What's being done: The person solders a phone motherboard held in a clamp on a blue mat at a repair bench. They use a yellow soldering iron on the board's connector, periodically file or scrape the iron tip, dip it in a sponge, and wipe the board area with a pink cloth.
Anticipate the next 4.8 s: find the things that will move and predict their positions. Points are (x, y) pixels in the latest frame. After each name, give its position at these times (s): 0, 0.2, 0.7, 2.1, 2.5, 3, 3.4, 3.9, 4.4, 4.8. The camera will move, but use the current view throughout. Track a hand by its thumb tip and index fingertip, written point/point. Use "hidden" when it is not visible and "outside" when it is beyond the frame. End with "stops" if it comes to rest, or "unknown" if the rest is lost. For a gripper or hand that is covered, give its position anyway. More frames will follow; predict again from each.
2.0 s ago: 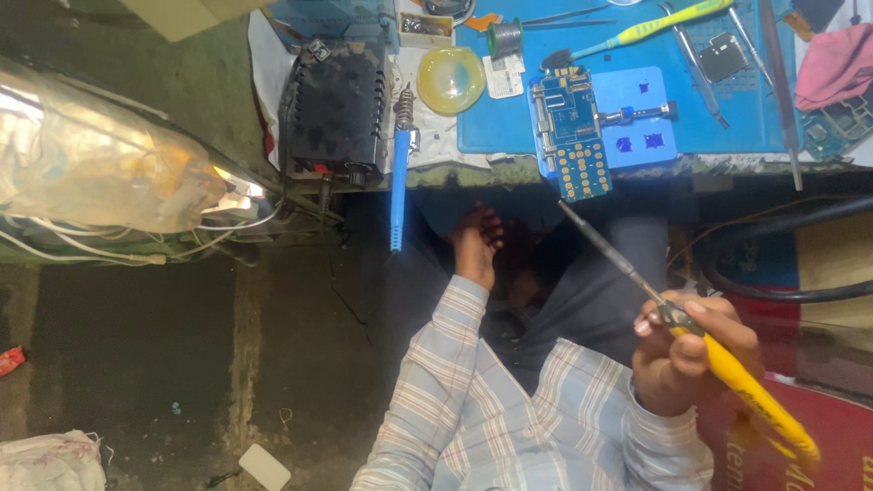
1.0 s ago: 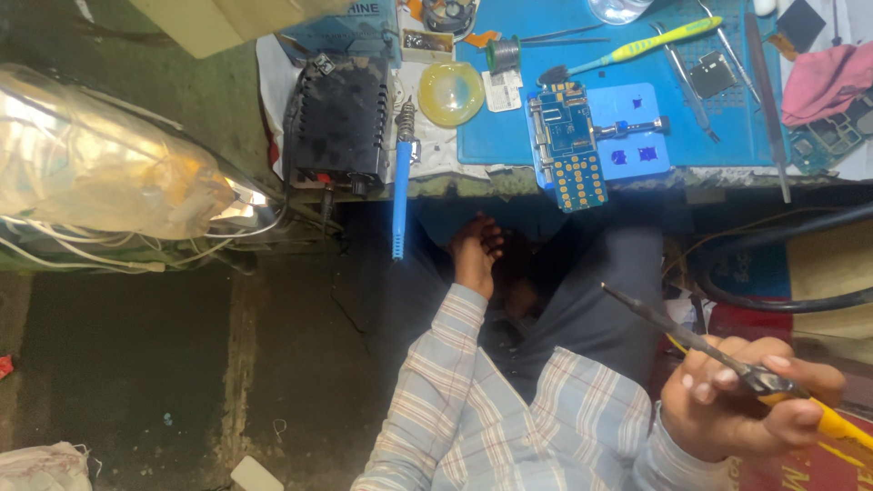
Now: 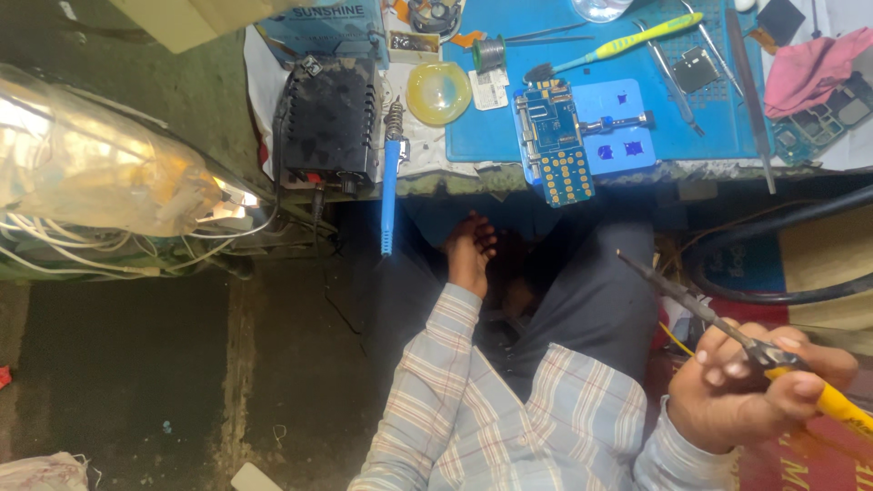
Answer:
yellow soldering iron: (794, 372) (768, 361) (700, 304) (674, 258) (667, 265) (662, 264) (656, 268) (648, 268) (641, 260) (640, 260)
left hand: (473, 215)/(481, 213) (473, 217)/(480, 213) (493, 215)/(495, 218) (534, 205)/(531, 186) (533, 205)/(531, 188) (530, 205)/(531, 189) stops
right hand: (813, 388)/(776, 359) (779, 369)/(769, 349) (696, 299)/(705, 280) (662, 234)/(675, 228) (652, 242)/(670, 234) (637, 247)/(663, 238) (629, 250)/(656, 240) (617, 249)/(648, 239) (618, 244)/(646, 230) (618, 248)/(643, 233)

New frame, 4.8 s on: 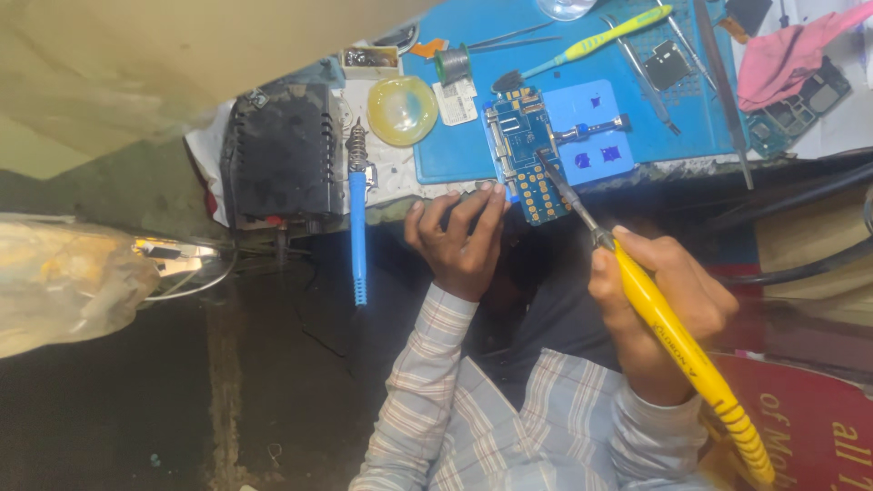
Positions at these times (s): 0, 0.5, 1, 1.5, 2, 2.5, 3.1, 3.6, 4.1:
yellow soldering iron: (623, 267) (615, 270) (613, 278) (606, 271) (618, 282) (604, 271) (606, 263) (615, 267) (608, 249)
right hand: (600, 257)/(624, 239) (592, 260)/(613, 239) (587, 264)/(609, 241) (585, 263)/(609, 236) (591, 267)/(611, 241) (581, 263)/(607, 239) (583, 256)/(606, 231) (590, 251)/(611, 234) (589, 249)/(610, 229)

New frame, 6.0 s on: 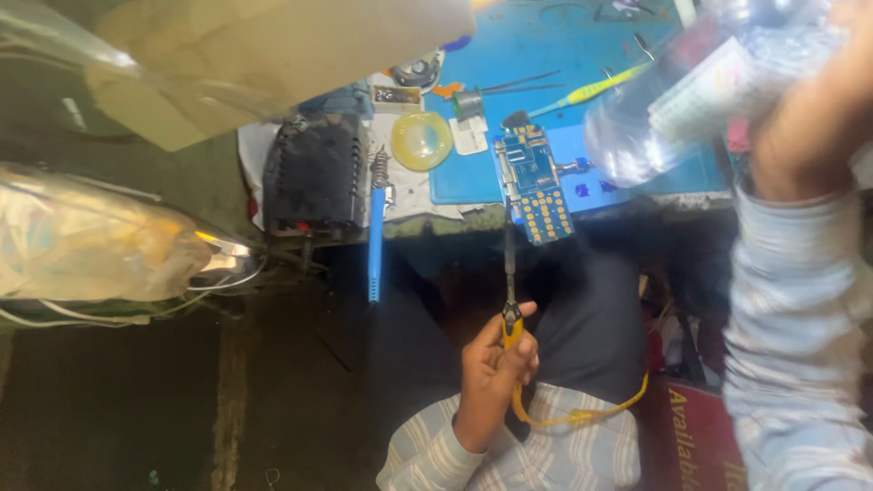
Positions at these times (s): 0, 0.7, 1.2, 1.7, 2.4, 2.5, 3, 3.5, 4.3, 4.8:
yellow soldering iron: (513, 331) (516, 334) (524, 333) (566, 351) (674, 339) (681, 322) (632, 296) (631, 297) (621, 302) (640, 393)
clear plastic bottle: (689, 98) (628, 262) (598, 167) (562, 53) stops
left hand: (528, 340)/(532, 307) (536, 340)/(541, 311) (539, 341)/(547, 310) (574, 357)/(588, 340) (687, 366)/(689, 345) (694, 357)/(690, 321) (511, 222)/(509, 195) (497, 218)/(496, 204) (475, 222)/(462, 207) (625, 415)/(621, 372)
right hand: (780, 14)/outside (583, 194)/(586, 166) unknown

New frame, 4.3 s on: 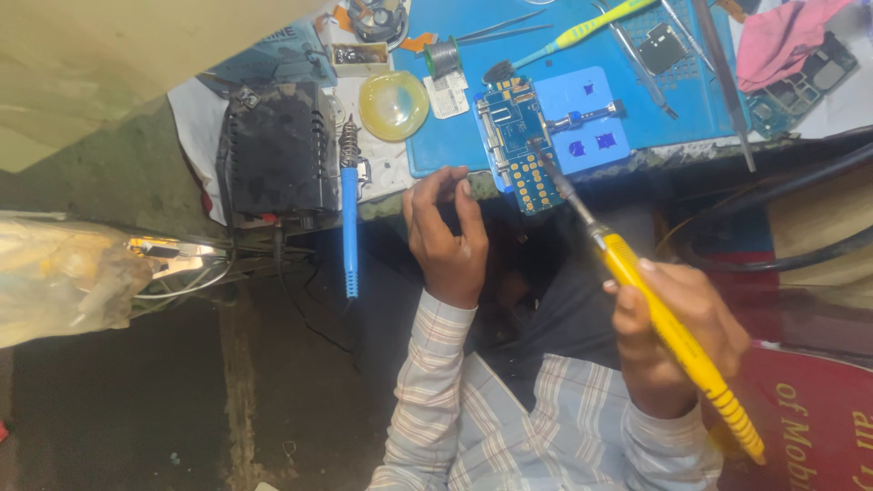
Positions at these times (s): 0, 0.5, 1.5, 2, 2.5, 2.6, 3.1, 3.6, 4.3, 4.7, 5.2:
yellow soldering iron: (622, 265) (642, 352) (502, 285) (495, 223) (496, 226) (497, 226) (495, 225) (609, 296) (825, 161) (716, 215) (685, 206)
pink cloth: (783, 44) (783, 44) (799, 12) (515, 102) (516, 83) (491, 102) (811, 23) (773, 44) stops
left hand: (461, 187)/(446, 172) (628, 380)/(623, 335) (533, 280)/(510, 245) (527, 216)/(514, 211) (526, 212)/(514, 208) (525, 212)/(514, 209) (524, 211)/(512, 206) (620, 311)/(617, 280) (479, 210)/(465, 182) (487, 186)/(481, 167) (490, 178)/(482, 169)
right hand: (633, 292)/(655, 271) (641, 383)/(658, 346) (741, 49)/(753, 29) (559, 144)/(528, 117) (548, 127)/(511, 100) (540, 133)/(499, 101) (801, 52)/(801, 12) (545, 425)/(521, 408) (845, 235)/(801, 238) (778, 256)/(767, 216) (706, 219)/(695, 198)

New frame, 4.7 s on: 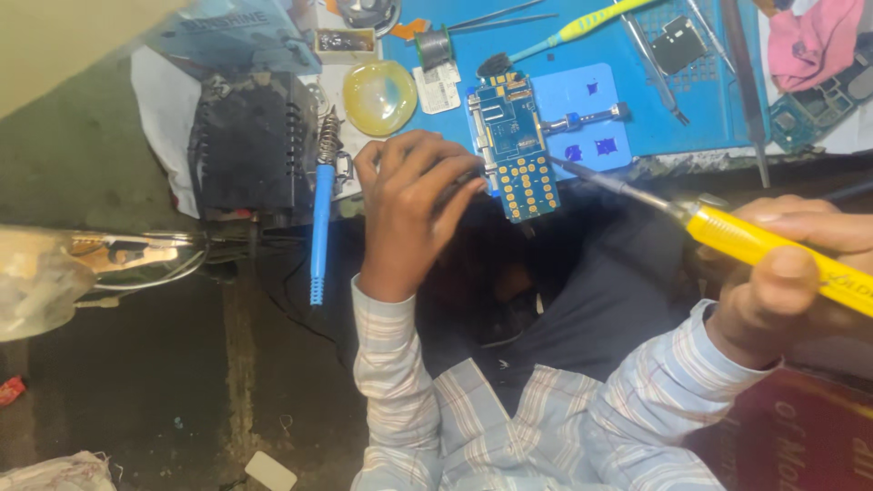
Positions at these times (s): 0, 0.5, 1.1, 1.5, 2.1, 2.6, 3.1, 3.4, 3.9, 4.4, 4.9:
yellow soldering iron: (726, 230) (688, 223) (674, 240) (656, 251) (639, 254) (630, 253) (636, 263) (633, 264) (629, 258) (626, 264) (628, 245)
right hand: (787, 281)/(782, 234) (706, 242)/(701, 213) (695, 268)/(726, 240) (666, 277)/(695, 241) (635, 277)/(665, 249) (626, 283)/(656, 250) (626, 286)/(656, 253) (626, 289)/(655, 256) (627, 289)/(654, 257) (621, 292)/(650, 258) (633, 273)/(661, 250)

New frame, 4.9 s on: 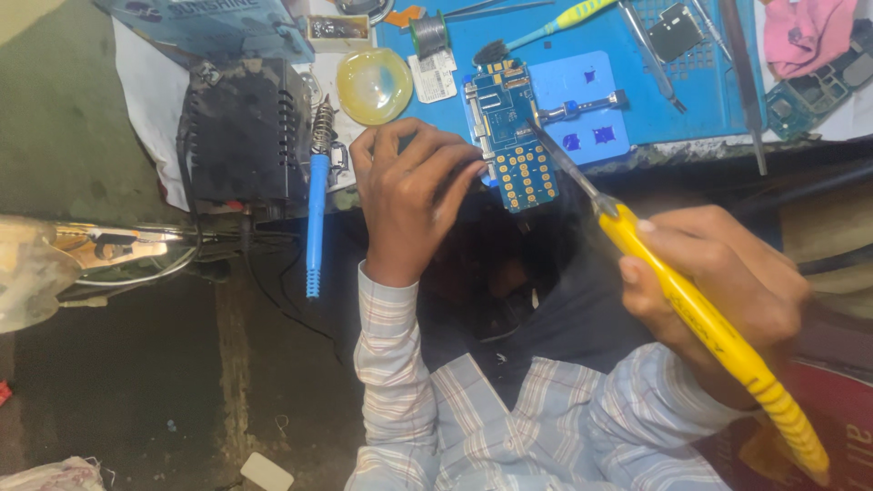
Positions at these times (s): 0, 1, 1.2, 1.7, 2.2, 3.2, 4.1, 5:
yellow soldering iron: (628, 235) (805, 219) (723, 209) (696, 205) (650, 214) (652, 223) (494, 84) (775, 189)
left hand: (482, 165)/(473, 158) (484, 166)/(474, 160) (483, 168)/(473, 161) (485, 169)/(475, 162) (486, 168)/(476, 161) (487, 168)/(476, 161) (411, 385)/(401, 326) (490, 166)/(480, 139)
right hand: (633, 263)/(660, 239) (862, 232)/(792, 207) (750, 231)/(763, 183) (699, 217)/(728, 182) (636, 232)/(666, 201) (636, 236)/(672, 205) (467, 90)/(484, 72) (822, 202)/(811, 171)

